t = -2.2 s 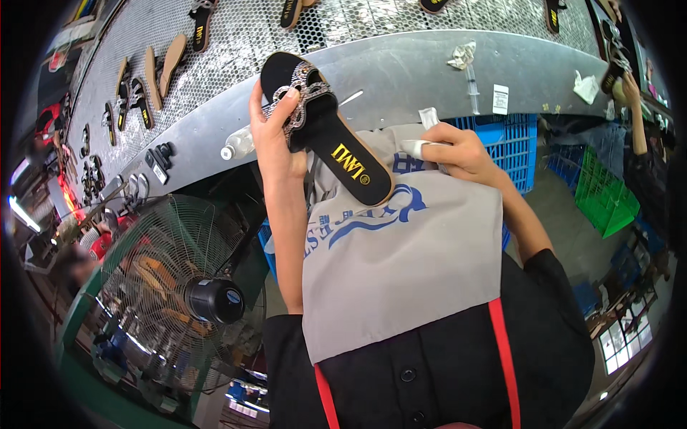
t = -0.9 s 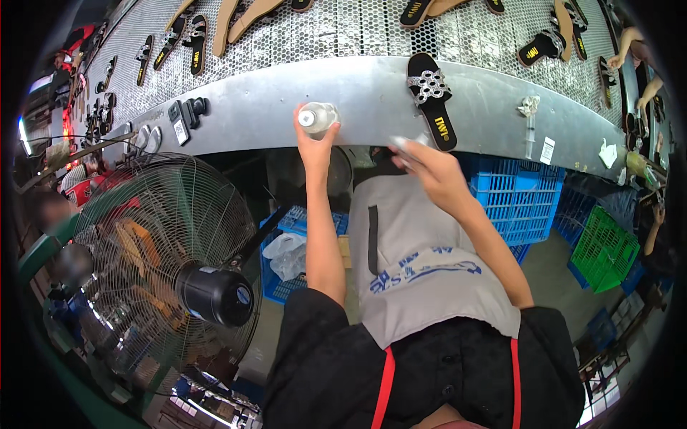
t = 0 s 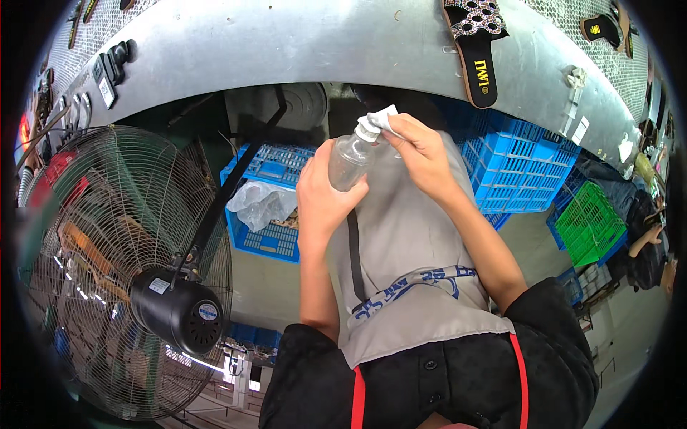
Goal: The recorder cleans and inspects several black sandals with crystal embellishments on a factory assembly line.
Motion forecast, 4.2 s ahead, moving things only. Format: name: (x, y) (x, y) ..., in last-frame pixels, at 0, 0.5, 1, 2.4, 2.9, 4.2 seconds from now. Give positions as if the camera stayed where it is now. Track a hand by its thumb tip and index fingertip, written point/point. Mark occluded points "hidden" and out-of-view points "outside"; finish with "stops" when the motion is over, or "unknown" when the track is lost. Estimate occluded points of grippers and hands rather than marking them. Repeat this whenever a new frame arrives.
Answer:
black sandal with crystal strap: (474, 43) (474, 43) (474, 43) (461, 43) (462, 43) (463, 38)
clear plastic bottle: (351, 157) (328, 142) (302, 52) (288, 54) stops
white cleaning cloth: (383, 120) (368, 99) (492, 122) (486, 126) (492, 112) (465, 94)
left hand: (362, 177)/(336, 140) (350, 158)/(319, 118) (336, 60)/(293, 22) (469, 16)/(488, 3) (471, 17)/(488, 4) (464, 9)/outside
right hand: (387, 134)/(374, 120) (381, 126)/(368, 108) (483, 135)/(485, 118) (479, 137)/(483, 114) (482, 131)/(491, 105) (466, 123)/(465, 91)

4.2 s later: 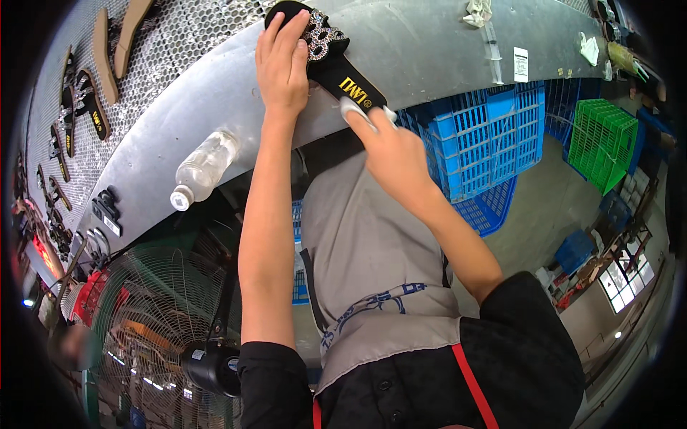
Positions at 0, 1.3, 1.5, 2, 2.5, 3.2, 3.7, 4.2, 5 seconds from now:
black sandal with crystal strap: (331, 62) (315, 68) (312, 73) (319, 63) (303, 59) hidden hidden hidden hidden
white cleaning cloth: (365, 112) (359, 114) (393, 147) (411, 96) (451, 91) (403, 33) stops
left hand: (305, 42)/(311, 17) (303, 46)/(307, 18) (301, 46)/(305, 19) (300, 46)/(301, 17) (282, 62)/(280, 32) (325, 71)/outside unknown
right hand: (377, 139)/(356, 113) (375, 149)/(353, 126) (394, 165)/(375, 139) (422, 120)/(402, 93) (442, 107)/(446, 82) (402, 102)/(360, 50) unknown

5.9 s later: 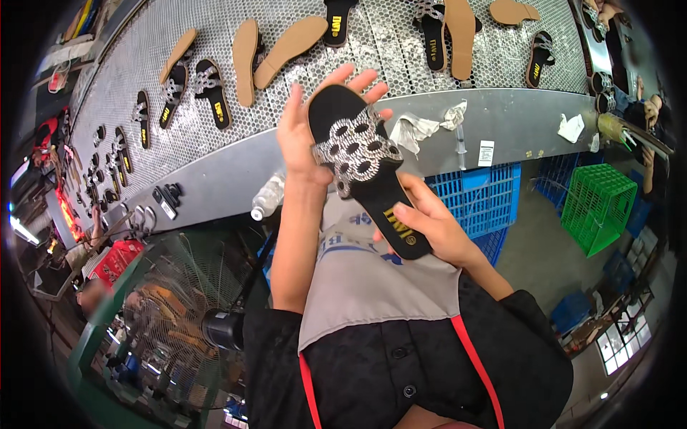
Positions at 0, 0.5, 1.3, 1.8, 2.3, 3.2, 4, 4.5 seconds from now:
black sandal with crystal strap: (368, 169) (371, 169) (374, 189) (397, 219) (375, 229) (360, 255) (375, 12) (314, 7)
left hand: (293, 80)/(351, 64) (298, 71)/(347, 62) (346, 216)/(343, 182) (359, 252)/(377, 209) (359, 235)/(365, 213) (355, 239)/(371, 184) (350, 132)/(362, 73) (341, 108)/(338, 70)
right hand: (399, 204)/(382, 179) (422, 173)/(373, 168) (394, 218)/(438, 145) (388, 219)/(441, 140) (363, 230)/(425, 139) (370, 209)/(407, 99) (366, 93)/(428, 26) (384, 35)/(392, 29)

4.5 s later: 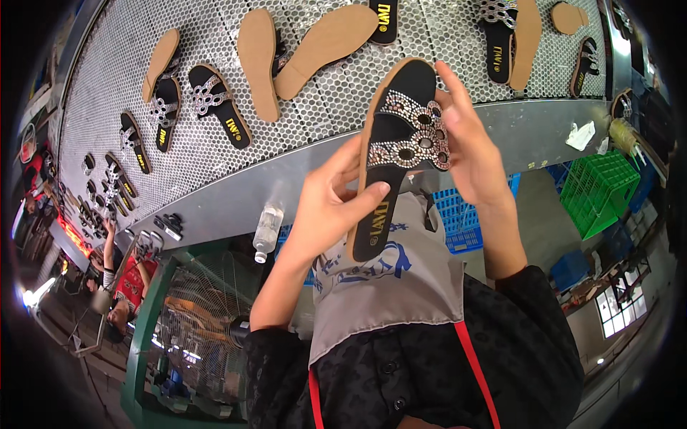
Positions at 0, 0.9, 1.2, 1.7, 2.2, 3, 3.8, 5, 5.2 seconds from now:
black sandal with crystal strap: (395, 156) (416, 119) (379, 21) outside outside hidden hidden hidden hidden
black sandal with crystal strap: (498, 38) (498, 38) (498, 38) (508, 30) (449, 115) (374, 279) (387, 357) (355, 232) (339, 218)
left hand: (385, 186)/(375, 128) (363, 150)/(347, 104) (338, 41)/(309, 15) outside (373, 146)/(372, 119) (357, 312)/(335, 277) (363, 348)/(379, 331) (298, 200)/(299, 189) (311, 205)/(310, 194)

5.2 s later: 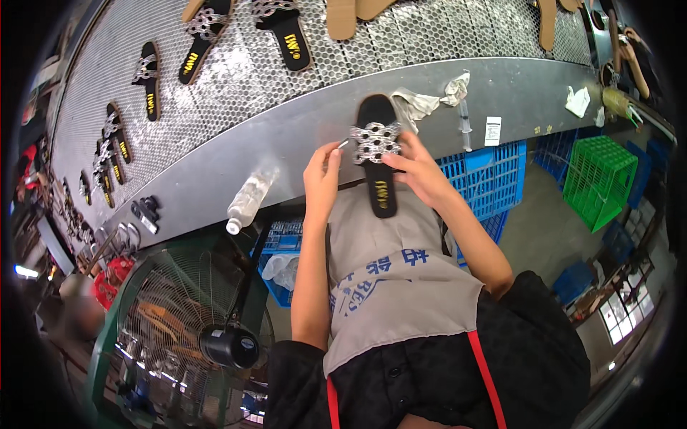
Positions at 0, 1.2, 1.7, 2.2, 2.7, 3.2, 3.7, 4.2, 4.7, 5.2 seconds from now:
white cleaning cloth: (415, 105) (392, 192) (395, 205) (413, 207) (412, 121) (405, 133) (407, 135) (401, 143) (393, 118) (400, 203)
black sandal with crystal strap: (377, 153) (340, 142) (340, 142) (340, 142) (333, 153) (332, 153) (327, 156) (323, 159) (318, 157) (309, 165)
left hand: (338, 152)/(336, 144) (372, 191)/(371, 163) (374, 179)/(369, 157) (379, 168)/(376, 154) (349, 158)/(356, 130) (349, 163)/(355, 137) (343, 162)/(349, 137) (338, 163)/(343, 137) (338, 161)/(342, 134) (331, 200)/(331, 174)
right hand: (390, 150)/(396, 131) (403, 191)/(398, 192) (399, 198)/(400, 191) (432, 176)/(424, 177) (391, 132)/(379, 114) (375, 143)/(360, 122) (380, 147)/(362, 125) (369, 152)/(354, 129) (372, 143)/(352, 122) (382, 222)/(381, 208)

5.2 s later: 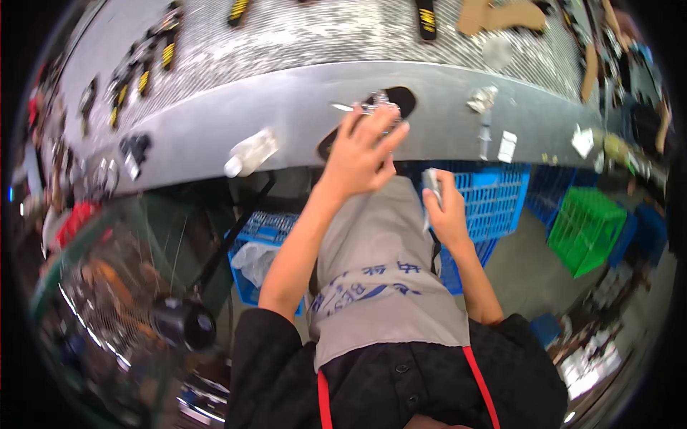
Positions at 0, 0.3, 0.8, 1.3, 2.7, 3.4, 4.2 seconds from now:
clear plastic bottle: (251, 152) (251, 152) (306, 207) (310, 257) (283, 127) stops
white cleaning cloth: (432, 188) (422, 206) (341, 200) (335, 222) (408, 104) (422, 144) (418, 146)
black sandal with crystal strap: (367, 121) (368, 122) (368, 122) (368, 122) (368, 122) (354, 131) (350, 129)
left hand: (382, 157)/(399, 126) (290, 175)/(255, 168) (331, 215)/(305, 184) (339, 256)/(309, 234) (287, 171)/(257, 152) (379, 144)/(375, 129) (375, 144)/(371, 129)
right hand: (427, 189)/(427, 176) (416, 196)/(412, 188) (347, 205)/(331, 187) (331, 216)/(318, 203) (401, 109)/(396, 99) (401, 158)/(395, 135) (396, 161)/(385, 136)

